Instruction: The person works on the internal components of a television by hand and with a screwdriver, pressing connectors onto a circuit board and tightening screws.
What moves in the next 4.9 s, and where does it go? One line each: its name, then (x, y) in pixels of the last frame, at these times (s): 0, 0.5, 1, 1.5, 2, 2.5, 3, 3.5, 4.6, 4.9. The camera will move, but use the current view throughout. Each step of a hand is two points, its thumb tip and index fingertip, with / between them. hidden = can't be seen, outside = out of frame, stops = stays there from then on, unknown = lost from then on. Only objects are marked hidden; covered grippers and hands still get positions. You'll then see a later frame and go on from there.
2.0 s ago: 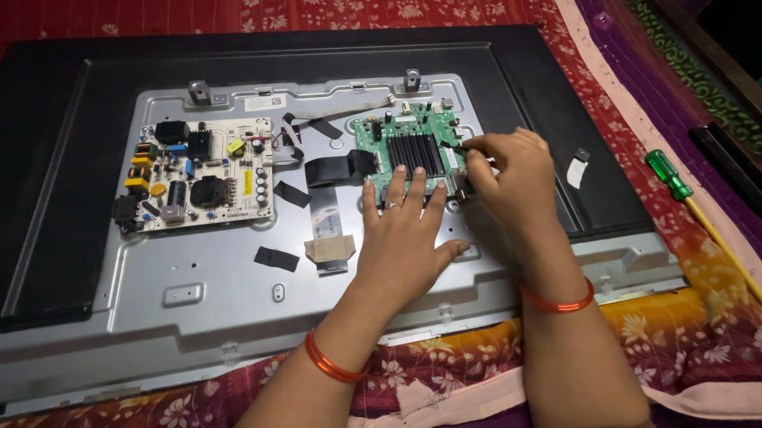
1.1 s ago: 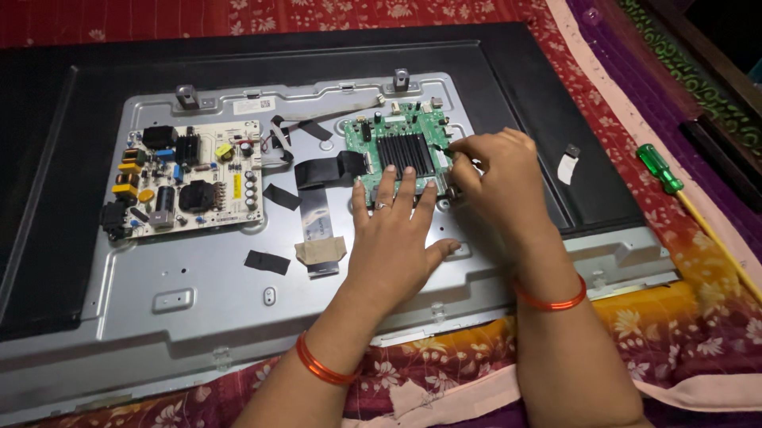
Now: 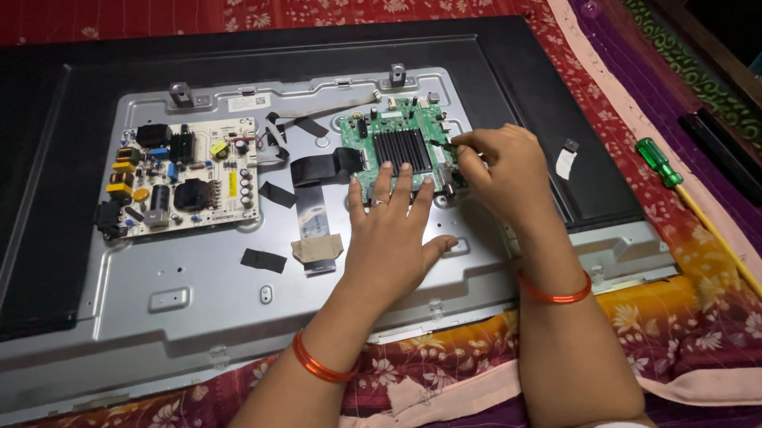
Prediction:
small green tester screwdriver: (450, 147) (451, 146) (450, 148) (451, 148) (450, 148) (449, 147) (450, 148) (449, 147) (451, 146) (463, 137)
right hand: (462, 149)/(455, 142) (464, 148)/(457, 140) (459, 149)/(453, 143) (460, 149)/(453, 143) (460, 150)/(453, 142) (460, 149)/(454, 141) (459, 148)/(454, 143) (459, 150)/(454, 142) (463, 149)/(456, 140) (472, 140)/(466, 131)

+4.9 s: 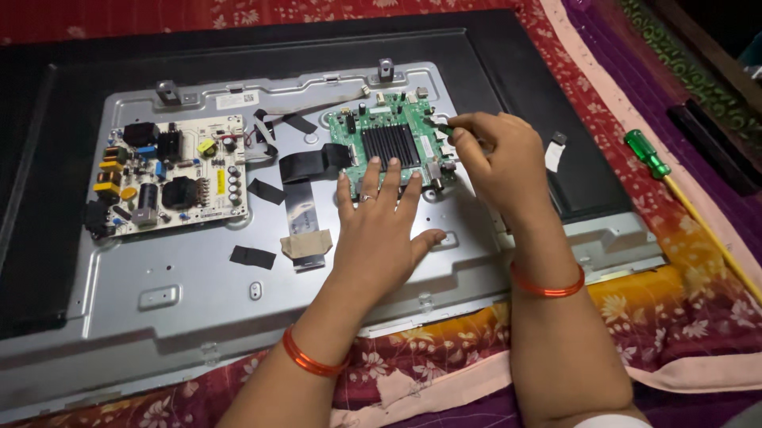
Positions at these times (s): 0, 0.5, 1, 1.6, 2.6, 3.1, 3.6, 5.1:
long yellow screwdriver with green handle: (692, 209) (692, 209) (692, 209) (692, 209) (692, 209) (692, 209) (688, 189) (560, 44)
small green tester screwdriver: (450, 128) (488, 148) (522, 286) (529, 248) (526, 258) (571, 247) hidden (647, 219)
left hand: (443, 232)/(415, 173) (440, 240)/(419, 189) (424, 313)/(411, 266) (411, 358)/(385, 328) (411, 380)/(394, 336) (407, 367)/(391, 316) (406, 362)/(393, 313) (366, 183)/(378, 171)
right hand: (459, 131)/(454, 122) (496, 182)/(494, 159) (514, 349)/(524, 317) (509, 299)/(527, 268) (520, 310)/(534, 282) (597, 249)/(606, 241) (702, 189)/(713, 176) (482, 95)/(472, 89)

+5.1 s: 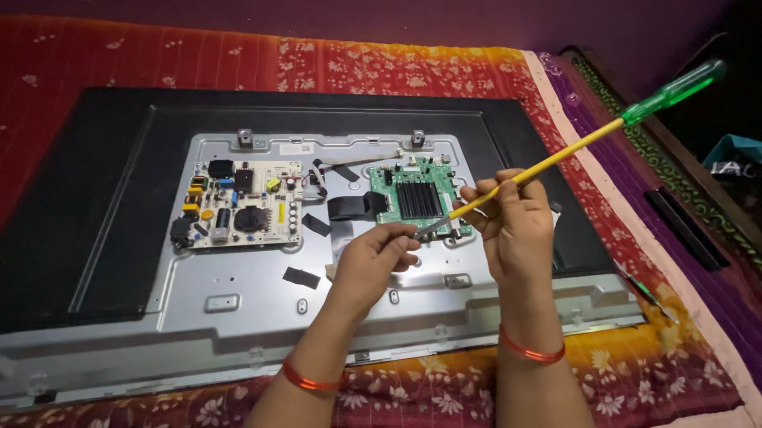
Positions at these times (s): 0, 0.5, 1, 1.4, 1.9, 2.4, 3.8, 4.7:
long yellow screwdriver with green handle: (571, 147) (576, 150) (513, 134) (486, 129) (485, 131) (479, 130) (442, 122) (435, 127)
left hand: (404, 240)/(413, 231) (381, 219)/(385, 214) (376, 227)/(379, 216) (378, 228)/(384, 215) (380, 228)/(384, 217) (381, 229)/(386, 217) (394, 222)/(396, 206) (392, 225)/(397, 207)
right hand: (510, 182)/(501, 176) (510, 181)/(502, 175) (439, 193)/(436, 181) (421, 195)/(419, 183) (420, 194)/(418, 182) (412, 195)/(414, 183) (400, 201)/(409, 180) (397, 206)/(399, 174)

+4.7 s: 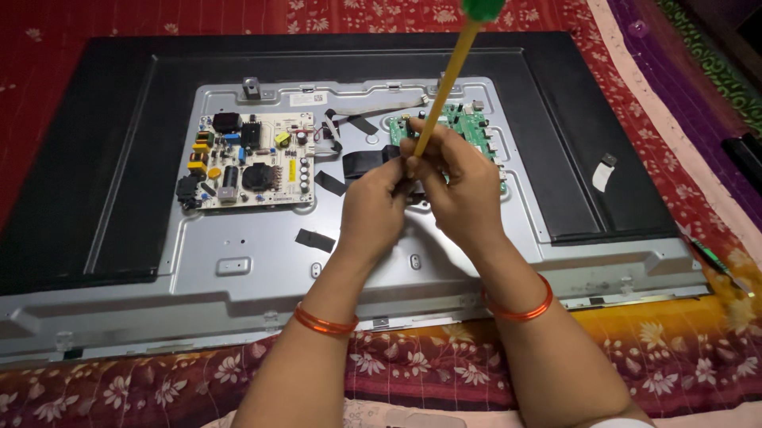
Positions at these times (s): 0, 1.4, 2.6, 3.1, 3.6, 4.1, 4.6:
long yellow screwdriver with green handle: (456, 65) (445, 65) (526, 74) (600, 77) (601, 70) (595, 64) (596, 64)
left hand: (408, 183)/(413, 163) (413, 183)/(410, 150) (402, 206)/(412, 174) (417, 227)/(426, 212) (426, 235)/(431, 224) (462, 224)/(461, 192) (460, 222)/(458, 195)
right hand: (411, 160)/(412, 123) (414, 157)/(422, 121) (451, 137)/(458, 111) (532, 115)/(551, 89) (549, 117)/(562, 101) (537, 122)/(547, 109) (537, 122)/(547, 112)

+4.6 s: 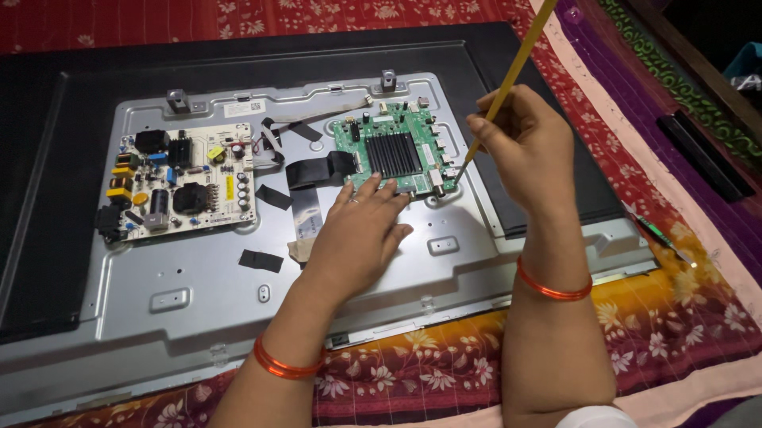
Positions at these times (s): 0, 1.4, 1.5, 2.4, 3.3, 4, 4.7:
long yellow screwdriver with green handle: (523, 57) (535, 61) (526, 59) (542, 58) (528, 63) (555, 71) (527, 67)
right hand: (473, 118)/(481, 107) (479, 127)/(483, 117) (474, 129)/(482, 118) (481, 123)/(491, 88) (477, 124)/(489, 92) (487, 115)/(498, 94) (479, 120)/(500, 102)

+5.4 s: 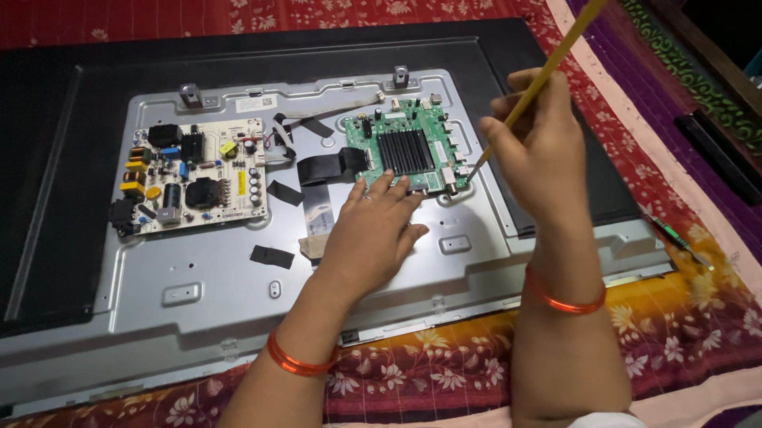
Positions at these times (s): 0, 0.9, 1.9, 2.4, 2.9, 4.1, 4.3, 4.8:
long yellow screwdriver with green handle: (551, 63) (549, 65) (571, 91) (553, 99) outside (542, 9) (537, 1) outside
left hand: (425, 227)/(418, 196) (424, 229)/(418, 195) (412, 223)/(413, 205) (388, 252)/(376, 234) (418, 219)/(406, 176) (417, 221)/(403, 187) (418, 220)/(402, 187) (415, 221)/(398, 201)
right hand: (491, 112)/(509, 78) (498, 121)/(520, 94) (497, 145)/(517, 106) (501, 121)/(528, 92) (509, 32)/(531, 25) (479, 54)/(484, 42) (453, 42)/(463, 35) (348, 36)/(359, 31)

